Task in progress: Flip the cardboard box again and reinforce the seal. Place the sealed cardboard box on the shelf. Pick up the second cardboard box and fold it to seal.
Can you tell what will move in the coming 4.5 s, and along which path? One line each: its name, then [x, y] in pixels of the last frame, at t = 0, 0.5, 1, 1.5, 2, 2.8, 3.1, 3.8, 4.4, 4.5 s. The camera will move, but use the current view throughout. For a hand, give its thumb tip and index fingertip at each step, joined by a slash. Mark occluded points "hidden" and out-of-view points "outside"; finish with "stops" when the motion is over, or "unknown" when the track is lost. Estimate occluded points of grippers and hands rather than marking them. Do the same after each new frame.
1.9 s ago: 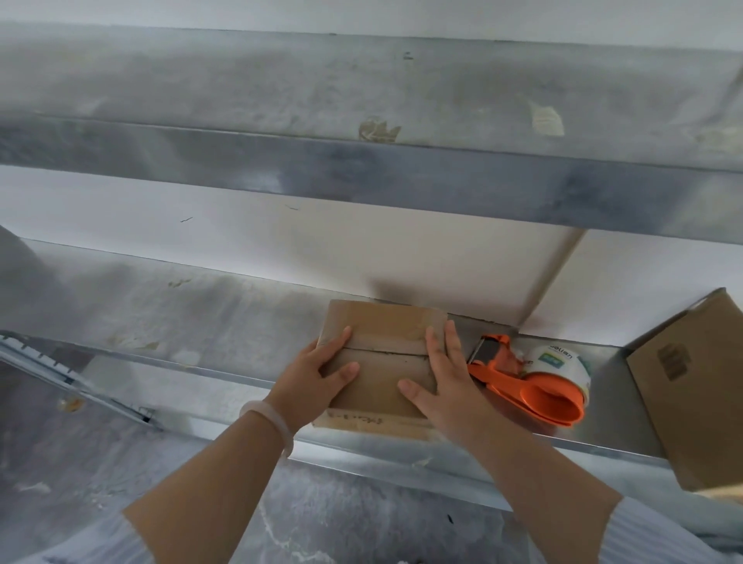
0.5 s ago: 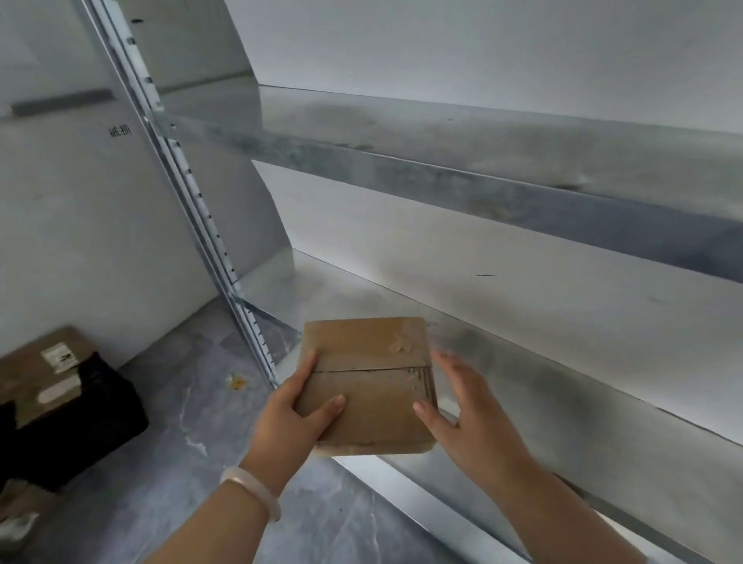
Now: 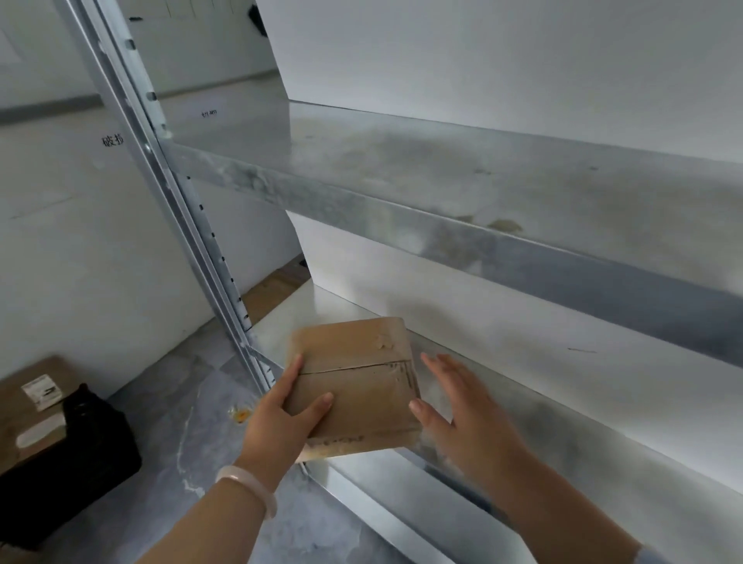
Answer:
small taped cardboard box: [354, 386] [327, 361] [346, 363] [330, 341] [324, 313] stops
left hand: [332, 391]/[300, 349] [310, 362]/[275, 329] [287, 346]/[294, 334] [271, 336]/[275, 322] [353, 349]/[371, 324] unknown
right hand: [411, 398]/[425, 346] [344, 368]/[355, 325] [305, 369]/[347, 340] [300, 343]/[321, 311] [375, 390]/[409, 363] unknown

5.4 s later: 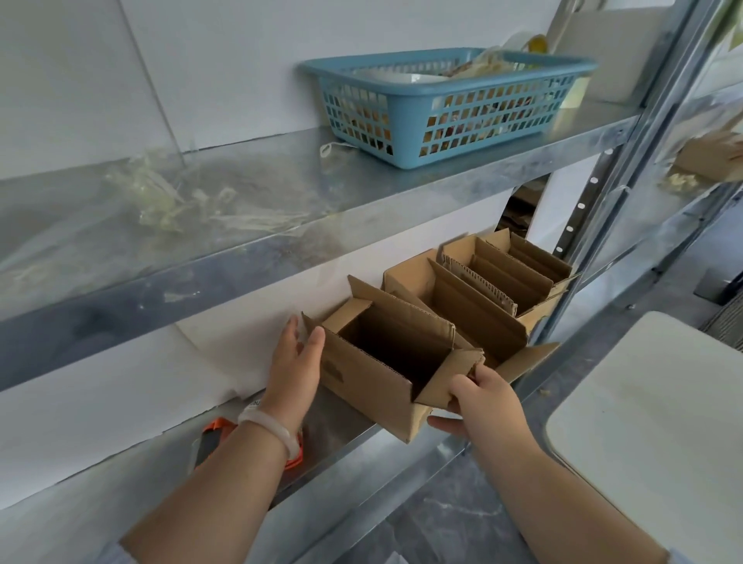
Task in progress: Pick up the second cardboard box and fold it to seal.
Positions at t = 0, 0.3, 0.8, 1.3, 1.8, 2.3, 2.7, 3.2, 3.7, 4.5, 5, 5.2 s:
cardboard box with barcode: [385, 361] [390, 357] [280, 378] outside outside outside outside outside outside outside [42, 558] [45, 555]
orange tape dispenser: [226, 440] [226, 440] [226, 440] [226, 440] [226, 440] [226, 440] [226, 440] [226, 440] [226, 440] [226, 440] [226, 440] [247, 446]
left hand: [318, 324]/[297, 307] [306, 320]/[297, 303] [93, 404]/[128, 376] outside outside outside outside outside outside outside outside outside
right hand: [445, 379]/[450, 364] [472, 367]/[476, 341] [400, 349]/[388, 323] [129, 450]/[124, 435] [64, 490]/[58, 484] [35, 499]/[56, 467] outside [33, 560]/[68, 506] outside/[87, 409] [82, 545]/[92, 475] [242, 463]/[248, 372] [268, 464]/[257, 399]

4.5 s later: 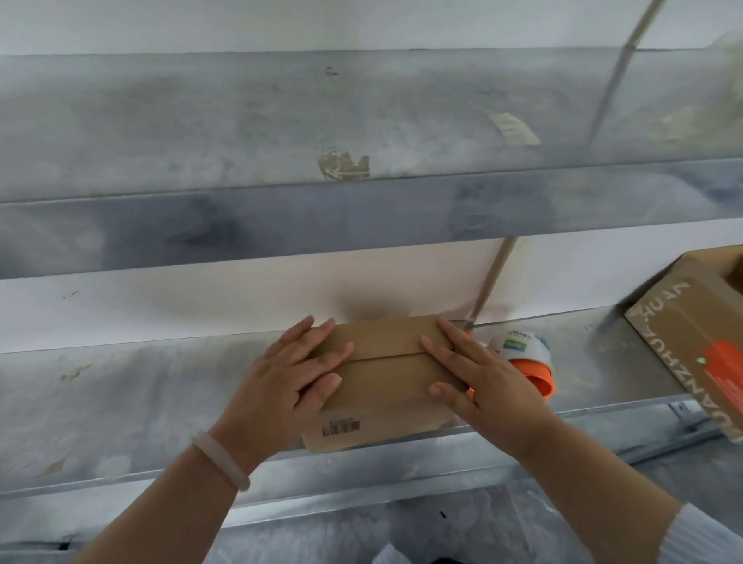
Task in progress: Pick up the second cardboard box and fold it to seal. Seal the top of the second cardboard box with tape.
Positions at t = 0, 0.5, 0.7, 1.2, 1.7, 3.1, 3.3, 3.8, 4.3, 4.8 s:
cardboard box with barcode: [381, 379] [386, 377] [387, 376] [446, 376] [532, 362] [611, 372] [608, 372] [548, 365] [553, 368] [565, 374]
orange tape dispenser: [519, 363] [519, 363] [508, 365] [604, 344] [659, 302] outside outside [708, 294] [609, 295] [586, 318]
left hand: [338, 374]/[349, 341] [350, 415]/[355, 346] [360, 415]/[358, 350] [418, 403]/[415, 348] [514, 375]/[495, 331] [707, 346]/[638, 328] [584, 321]/[538, 280] [481, 338]/[483, 316] [469, 339]/[469, 327] [441, 317]/[454, 316]
right hand: [433, 383]/[421, 333] [515, 380]/[528, 302] [526, 391]/[518, 330] [620, 379]/[609, 324] [666, 366]/[696, 305] outside/[656, 294] outside/[704, 259] outside/[641, 240] [638, 280]/[556, 248] [606, 306]/[531, 278]

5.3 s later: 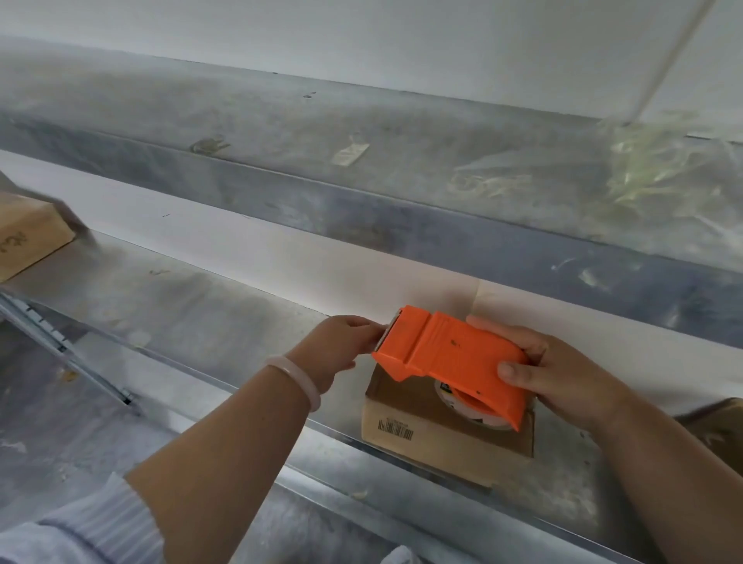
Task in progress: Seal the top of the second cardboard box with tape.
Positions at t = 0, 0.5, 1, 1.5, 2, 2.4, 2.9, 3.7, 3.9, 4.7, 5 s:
orange tape dispenser: [456, 366] [473, 369] [477, 368] [476, 362] [474, 364] [468, 364] [466, 362] [463, 355] [460, 352] [460, 364] [462, 363]
left hand: [387, 322]/[391, 335] [399, 326]/[395, 354] [417, 325]/[413, 345] [394, 316]/[397, 331] [345, 331]/[353, 343] [361, 356]/[367, 369] [370, 371]/[348, 358] [516, 408]/[502, 396] [507, 406]/[498, 399] [359, 334]/[363, 318] [386, 339]/[401, 352]
right hand: [501, 375]/[467, 324] [521, 379]/[483, 328] [528, 382]/[488, 330] [532, 380]/[489, 325] [520, 374]/[478, 319] [513, 371]/[472, 319] [504, 358]/[468, 312] [469, 328]/[468, 308] [478, 325]/[472, 307] [491, 349]/[468, 314] [483, 351]/[470, 319]

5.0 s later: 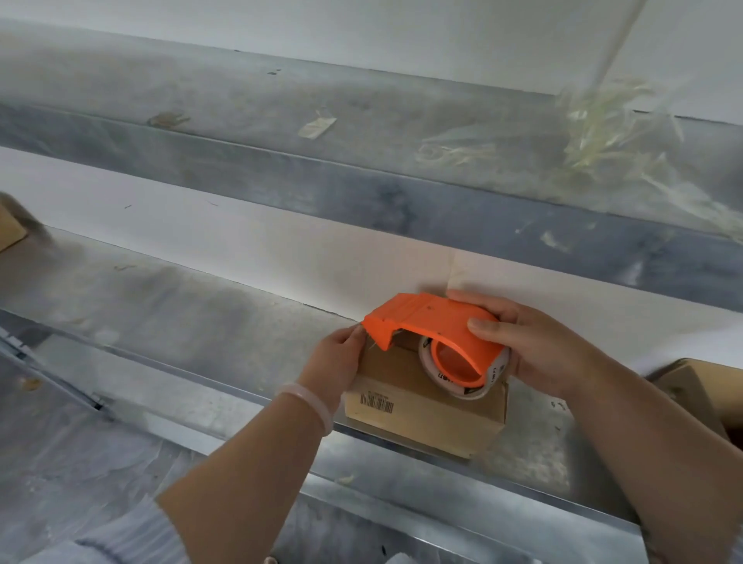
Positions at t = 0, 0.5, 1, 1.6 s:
cardboard box with barcode: [425, 404] [425, 398] [427, 392] [435, 384]
orange tape dispenser: [439, 340] [451, 345] [494, 352] [535, 366]
left hand: [364, 322]/[380, 335] [358, 326]/[368, 321] [359, 326]/[370, 320] [384, 323]/[398, 297]
right hand: [458, 325]/[445, 297] [480, 341]/[449, 302] [538, 347]/[481, 310] [579, 364]/[525, 324]

